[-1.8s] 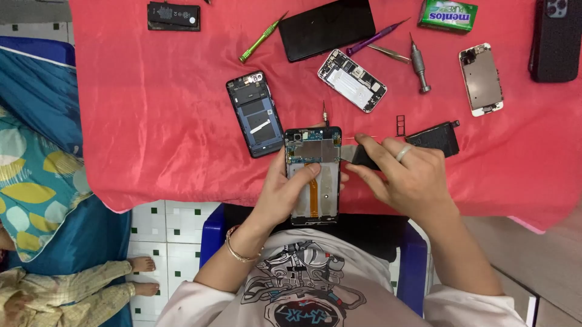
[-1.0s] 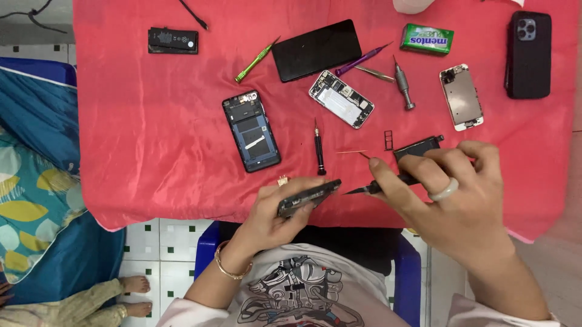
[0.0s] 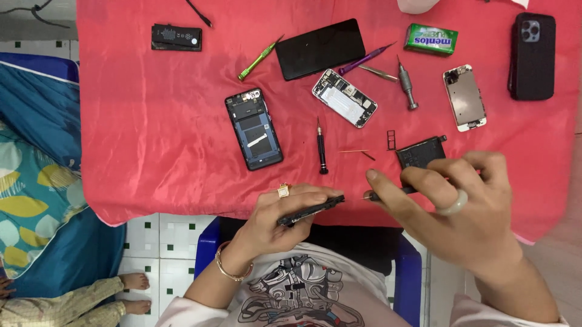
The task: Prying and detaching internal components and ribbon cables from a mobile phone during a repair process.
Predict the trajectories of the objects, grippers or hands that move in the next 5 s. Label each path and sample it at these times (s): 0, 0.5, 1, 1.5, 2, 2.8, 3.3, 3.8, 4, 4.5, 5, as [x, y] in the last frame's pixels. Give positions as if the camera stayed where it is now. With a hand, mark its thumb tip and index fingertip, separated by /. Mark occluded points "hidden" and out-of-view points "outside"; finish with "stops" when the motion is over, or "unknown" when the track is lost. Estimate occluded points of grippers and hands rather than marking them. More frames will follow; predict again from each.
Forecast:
opened black phone with orange ribbon cable: [311, 211] [314, 209] [316, 213] [315, 209] [317, 208] [312, 198] [303, 193] [302, 192] [301, 192] [302, 191] [309, 188]
black-handled metal pry tool: [397, 192] [404, 183] [396, 188] [382, 171] [385, 178] [382, 165] [385, 156] [373, 183] [371, 184] [368, 186] [365, 185]
left hand: [316, 210]/[324, 198] [315, 209]/[330, 196] [309, 216]/[335, 198] [318, 215]/[335, 196] [321, 214]/[339, 193] [316, 196]/[328, 179] [308, 188]/[314, 173] [305, 185]/[320, 172] [305, 185]/[319, 173] [307, 182]/[316, 172] [314, 181]/[323, 170]
right hand: [377, 174]/[373, 178] [376, 171]/[375, 167] [396, 179]/[364, 176] [368, 173]/[363, 172] [374, 195]/[364, 163] [364, 184]/[369, 151] [369, 168]/[377, 132] [354, 189]/[363, 156] [353, 185]/[360, 156] [348, 187]/[356, 159] [348, 195]/[352, 167]

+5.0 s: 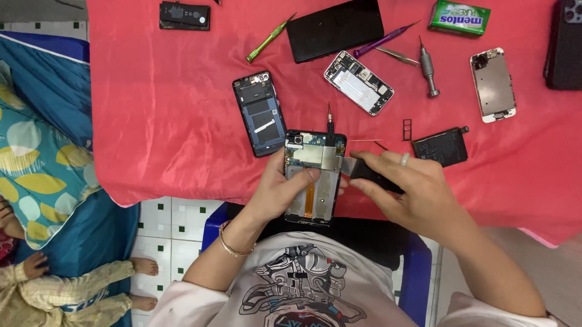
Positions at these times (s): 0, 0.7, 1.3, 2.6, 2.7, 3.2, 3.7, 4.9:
opened black phone with orange ribbon cable: [314, 177] [316, 169] [325, 177] [318, 201] [318, 200] [324, 197] [323, 199] [316, 196]
black-handled metal pry tool: [375, 176] [387, 171] [402, 176] [413, 178] [413, 178] [415, 178] [415, 179] [399, 169]
left hand: [319, 170]/[331, 158] [309, 182]/[347, 144] [312, 190]/[365, 152] [323, 203]/[365, 172] [324, 202]/[365, 173] [332, 202]/[363, 175] [332, 203]/[354, 189] [330, 200]/[352, 184]
right hand: [356, 186]/[362, 156] [403, 154]/[382, 158] [395, 176]/[401, 158] [399, 188]/[394, 158] [399, 187]/[394, 156] [398, 181]/[402, 157] [402, 182]/[405, 159] [383, 175]/[383, 159]

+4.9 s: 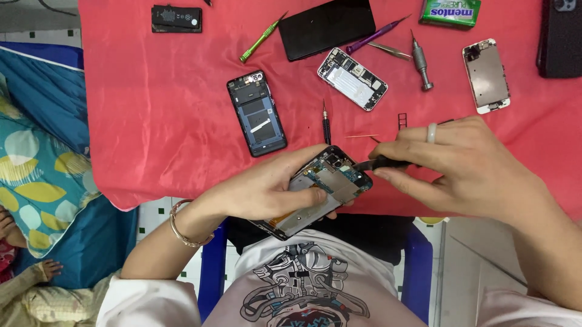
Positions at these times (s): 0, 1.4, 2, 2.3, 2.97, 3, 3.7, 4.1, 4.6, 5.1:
opened black phone with orange ribbon cable: [311, 193] [312, 198] [309, 199] [308, 194] [317, 148] [318, 148] [330, 159] [331, 158] [327, 158] [326, 153]
black-handled metal pry tool: [393, 163] [398, 157] [394, 153] [388, 150] [391, 160] [394, 162] [386, 187] [380, 187] [370, 187] [363, 180]
left hand: [325, 196]/[347, 179] [330, 200]/[355, 174] [330, 198]/[354, 177] [326, 194]/[350, 171] [316, 128]/[328, 102] [316, 128]/[330, 102] [332, 142]/[349, 104] [334, 148]/[354, 109] stops
right hand: [377, 169]/[377, 153] [380, 166]/[372, 152] [367, 166]/[365, 161] [370, 154]/[373, 134] [364, 173]/[379, 130] [365, 172]/[374, 132] [377, 192]/[384, 150] [371, 194]/[377, 153] [360, 197]/[365, 159] [359, 189]/[365, 156]

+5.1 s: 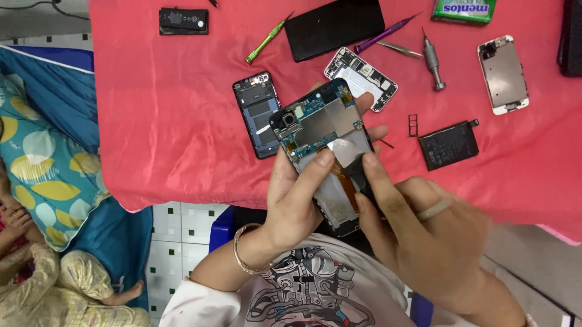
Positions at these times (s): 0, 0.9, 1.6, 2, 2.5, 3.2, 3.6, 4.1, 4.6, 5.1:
opened black phone with orange ribbon cable: [327, 156] [306, 148] [307, 147] [325, 154] [329, 149] [332, 153] [327, 151] [329, 159] [333, 158] [336, 154]
black-handled metal pry tool: [366, 184] [390, 180] [346, 159] stops
left hand: [331, 151]/[354, 108] [307, 148]/[309, 90] [308, 162]/[307, 102] [320, 173]/[320, 117] [329, 167]/[328, 116] [330, 181]/[324, 114] [330, 165]/[324, 118] [336, 171]/[328, 130] [340, 183]/[332, 126] [339, 165]/[324, 101]
right hand: [362, 193]/[369, 159] [400, 181]/[404, 156] [382, 164]/[380, 158] [326, 190]/[326, 184] [322, 189]/[325, 182] [319, 191]/[328, 182] [320, 193]/[325, 187] [312, 195]/[323, 192] [322, 185]/[330, 189] [354, 165]/[375, 156]

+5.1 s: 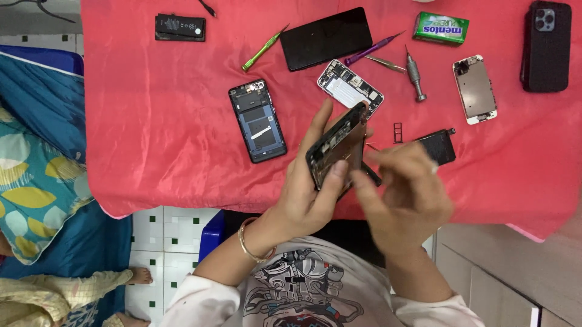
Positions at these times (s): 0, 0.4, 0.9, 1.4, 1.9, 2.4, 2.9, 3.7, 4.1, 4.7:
opened black phone with orange ribbon cable: [338, 153] [339, 175] [347, 191] [343, 189] [342, 184] [337, 178] [332, 182] [339, 155] [352, 102] [359, 11]
left hand: [342, 162]/[327, 104] [345, 170]/[344, 109] [347, 183]/[352, 120] [357, 193]/[344, 116] [354, 180]/[350, 106] [300, 161]/[347, 122] [300, 161]/[343, 128] [310, 124]/[361, 88] [318, 24]/outside outside
right hand: [354, 163]/[373, 155] [353, 161]/[377, 131] [362, 168]/[388, 142] [360, 164]/[373, 134] [364, 156]/[382, 113] [369, 158]/[384, 126] [345, 184]/[377, 140] [363, 149]/[402, 114] [383, 89]/[459, 27] [387, 17]/outside

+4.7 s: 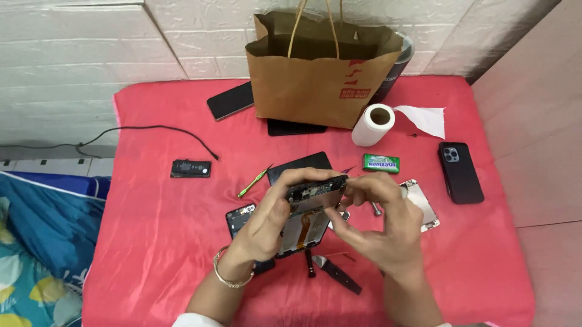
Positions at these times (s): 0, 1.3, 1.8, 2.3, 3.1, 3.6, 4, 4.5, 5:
opened black phone with orange ribbon cable: [307, 215] [301, 183] [297, 182] [299, 175] [289, 185] [272, 187] [240, 211] [232, 223] [245, 206]
black-handled metal pry tool: [337, 274] [337, 274] [337, 274] [337, 274] [337, 274] [337, 274] [341, 275] [385, 251] [319, 240]
left hand: [284, 203]/[325, 175] [283, 162]/[320, 149] [266, 159]/[323, 138] [275, 156]/[316, 141] [276, 149]/[312, 144] [231, 149]/[283, 134] [185, 176]/[249, 147] [186, 197]/[243, 160] [211, 187]/[255, 155]
right hand: [327, 204]/[354, 181] [317, 183]/[341, 155] [318, 182]/[337, 152] [314, 181]/[333, 152] [308, 179]/[328, 154] [339, 212]/[345, 208] [337, 285]/[345, 270] [376, 258]/[381, 238] [330, 217]/[313, 222]

